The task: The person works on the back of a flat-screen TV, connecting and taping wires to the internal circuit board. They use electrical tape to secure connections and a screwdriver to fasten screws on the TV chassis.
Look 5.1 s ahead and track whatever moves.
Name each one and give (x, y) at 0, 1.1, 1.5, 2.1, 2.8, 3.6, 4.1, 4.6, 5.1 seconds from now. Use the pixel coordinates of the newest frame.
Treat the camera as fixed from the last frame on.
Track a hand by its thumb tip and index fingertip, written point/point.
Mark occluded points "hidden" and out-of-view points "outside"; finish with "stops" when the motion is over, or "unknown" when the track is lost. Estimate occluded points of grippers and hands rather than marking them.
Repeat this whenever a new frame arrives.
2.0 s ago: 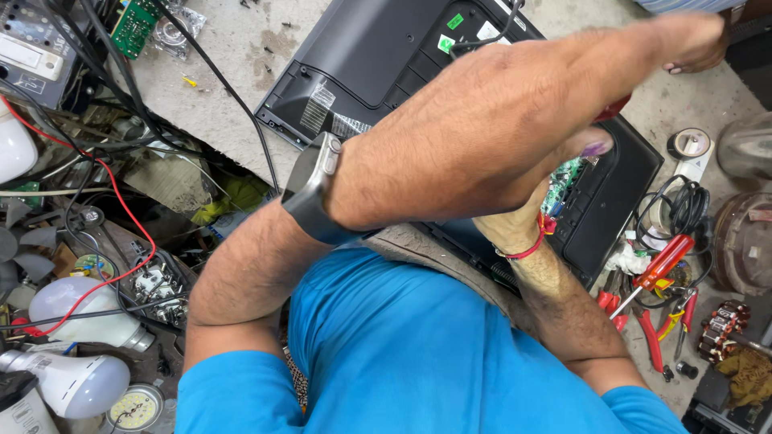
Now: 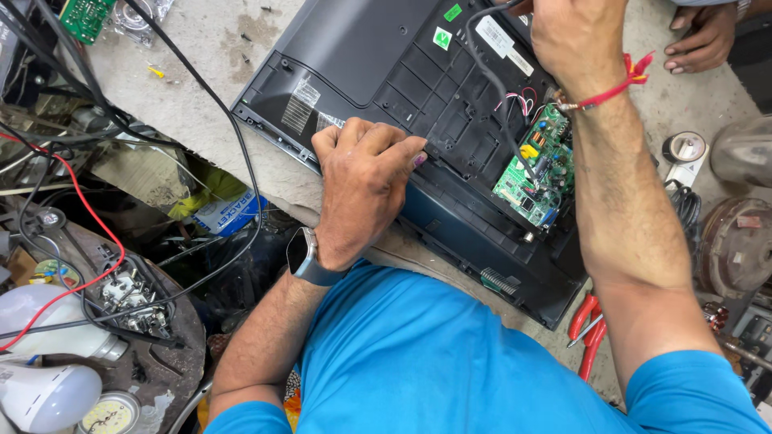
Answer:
gray sleeved cable with white connector: (486, 70) (485, 121) (485, 138) (457, 140) (472, 118) (472, 158) (475, 157) (478, 148) (472, 157)
left hand: (412, 153)/(423, 142) (411, 152)/(415, 141) (410, 158)/(412, 131) (448, 232)/(457, 212) (459, 226)/(454, 219) (454, 227)/(454, 221) stops
right hand: outside/(512, 6) (462, 155)/(472, 140) (519, 152)/(506, 140) (475, 153)/(469, 131) (448, 140)/(468, 73) (477, 152)/(451, 130) (487, 171)/(470, 143) (498, 168)/(484, 155) (479, 153)/(470, 151)

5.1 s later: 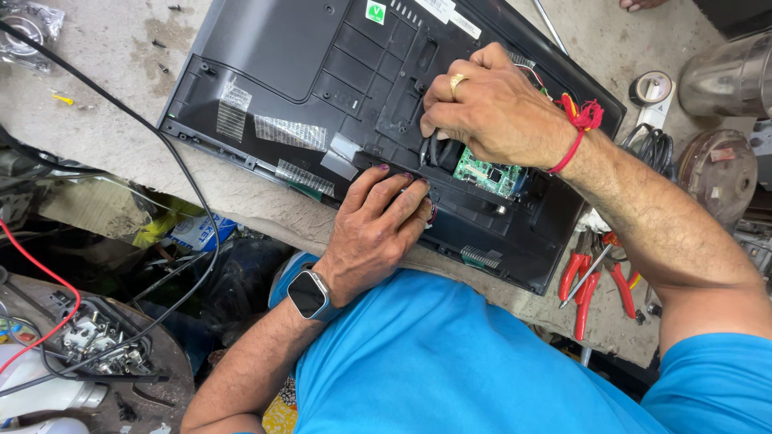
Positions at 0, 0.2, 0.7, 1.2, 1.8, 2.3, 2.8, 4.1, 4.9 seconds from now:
gray sleeved cable with white connector: (434, 137) (435, 139) (435, 137) (432, 104) stops
left hand: (423, 218)/(429, 205) (422, 219)/(427, 208) (421, 220)/(426, 205) (397, 206)/(409, 195) (368, 196)/(364, 159) (370, 179)/(361, 159) (341, 156)/(338, 136) (383, 143)/(373, 144) (368, 138)/(358, 135)
right hand: (439, 133)/(429, 132) (447, 128)/(436, 125) (437, 127)/(438, 119) (478, 132)/(442, 95) (428, 173)/(422, 155) (427, 168)/(425, 153) (435, 162)/(433, 150) (429, 165)/(430, 151) (548, 12)/(560, 3)

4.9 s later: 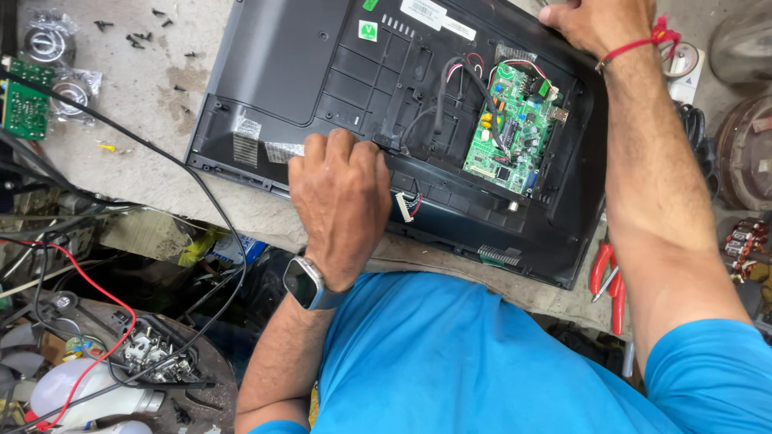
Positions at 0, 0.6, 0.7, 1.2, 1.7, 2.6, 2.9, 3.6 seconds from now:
large red-handled screwdriver: hidden (671, 84) (596, 124) (565, 171) (556, 130) (526, 179) (507, 199) (511, 146)
small screw: hidden hidden (394, 195) (392, 197) (390, 170) (381, 170) stops
left hand: (381, 158)/(371, 157) (384, 192)/(391, 196) (385, 194)/(394, 198) (386, 195)/(392, 200) (361, 165)/(353, 133) (380, 160)/(376, 144) (379, 157)/(378, 142) (377, 160)/(374, 138)
right hand: (553, 10)/outside (547, 122)/(594, 101) (492, 161)/(536, 134) (462, 188)/(488, 168) (463, 151)/(492, 136) (422, 173)/(434, 165) (411, 177)/(413, 170) (397, 165)/(403, 149)

